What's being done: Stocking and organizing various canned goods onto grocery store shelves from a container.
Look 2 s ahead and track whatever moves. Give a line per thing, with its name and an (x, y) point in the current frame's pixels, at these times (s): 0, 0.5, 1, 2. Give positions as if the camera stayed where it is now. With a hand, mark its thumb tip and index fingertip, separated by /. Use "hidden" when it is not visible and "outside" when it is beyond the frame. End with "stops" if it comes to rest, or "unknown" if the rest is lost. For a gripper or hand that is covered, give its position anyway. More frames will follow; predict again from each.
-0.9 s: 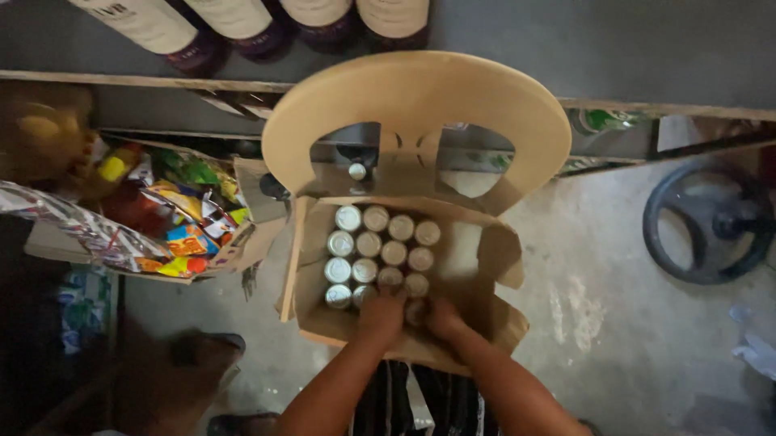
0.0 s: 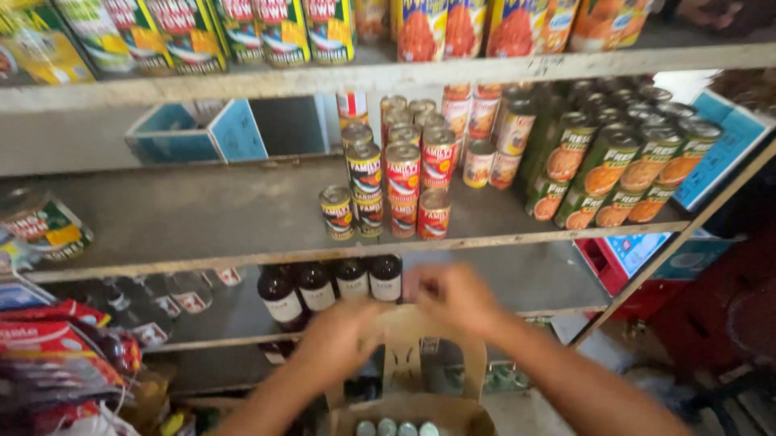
left hand: (385, 334)/(392, 309) (437, 32)/outside (439, 19)/outside outside
right hand: (416, 297)/(412, 287) (475, 16)/outside outside outside

